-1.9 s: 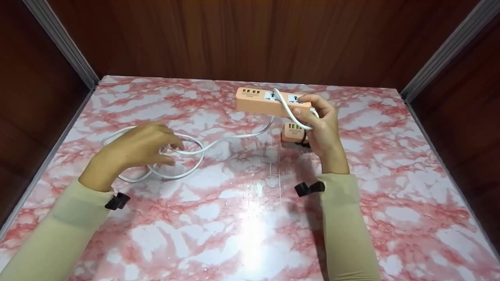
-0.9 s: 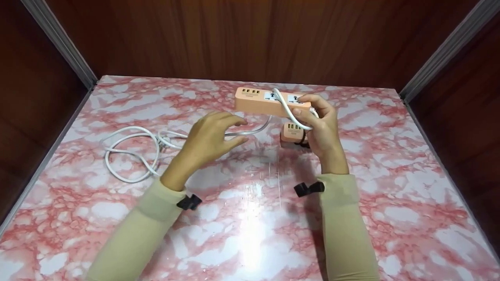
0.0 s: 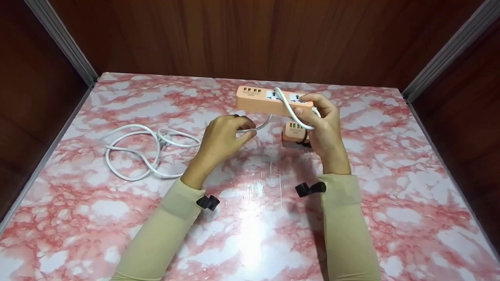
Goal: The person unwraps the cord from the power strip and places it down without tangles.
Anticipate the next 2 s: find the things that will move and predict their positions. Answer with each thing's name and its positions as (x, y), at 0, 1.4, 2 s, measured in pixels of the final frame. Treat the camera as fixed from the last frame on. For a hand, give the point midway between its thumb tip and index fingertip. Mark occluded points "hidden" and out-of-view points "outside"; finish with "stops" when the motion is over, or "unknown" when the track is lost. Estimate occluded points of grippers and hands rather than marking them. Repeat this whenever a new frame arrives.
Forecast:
left hand: (259, 128) (232, 96) (221, 67)

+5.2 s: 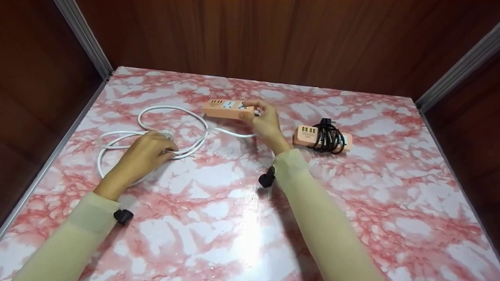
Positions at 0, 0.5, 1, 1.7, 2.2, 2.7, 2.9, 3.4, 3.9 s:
peach power strip with white cord: (230, 109) (230, 114) (229, 115) (209, 112) (199, 109) stops
left hand: (181, 152) (180, 153) (182, 154) (172, 156) (167, 155) (186, 140) (201, 131) (237, 115) (265, 117)
right hand: (246, 108) (245, 117) (252, 118) (232, 116) (225, 113) (266, 110) (304, 109) (361, 117) (360, 128)

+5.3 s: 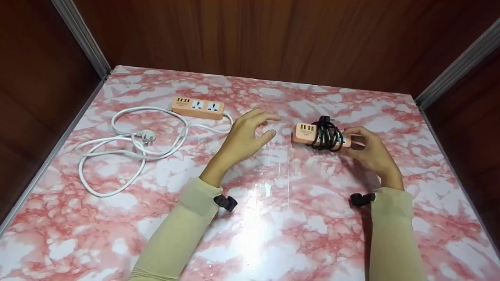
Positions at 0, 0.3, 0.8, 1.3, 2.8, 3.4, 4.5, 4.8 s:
peach power strip with black cord: (321, 136) (322, 136) (321, 136) (320, 136) (315, 133) (324, 118) (301, 96) (301, 96)
left hand: (281, 123) (283, 123) (283, 124) (283, 125) (281, 124) (277, 120) (291, 125) (297, 129)
right hand: (344, 140) (341, 141) (341, 139) (338, 138) (336, 134) (347, 122) (327, 105) (327, 105)

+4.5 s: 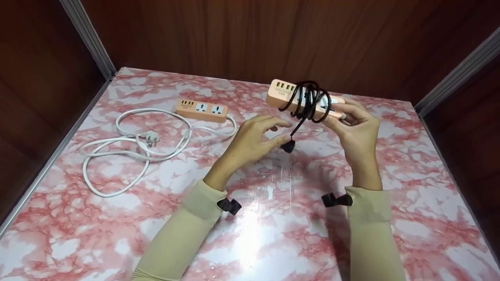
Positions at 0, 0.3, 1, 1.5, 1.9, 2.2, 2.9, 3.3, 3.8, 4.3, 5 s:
peach power strip with black cord: (305, 101) (306, 100) (308, 100) (307, 101) (305, 103) (301, 108) (298, 114) (298, 114) (298, 115) (303, 108) (313, 100)
left hand: (295, 129) (301, 132) (299, 130) (292, 120) (283, 113) (278, 107) (267, 99) (265, 99) (263, 99) (267, 113) (271, 137)
right hand: (330, 110) (330, 109) (333, 108) (333, 109) (330, 110) (327, 113) (326, 117) (326, 118) (327, 119) (334, 115) (343, 109)

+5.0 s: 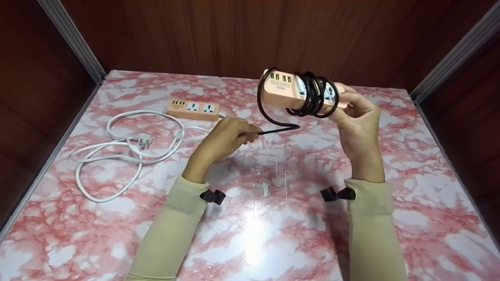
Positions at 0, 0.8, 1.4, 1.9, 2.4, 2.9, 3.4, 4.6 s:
left hand: (263, 133) (258, 153) (261, 130) (255, 96) (261, 102) (266, 111) (269, 117) (266, 65)

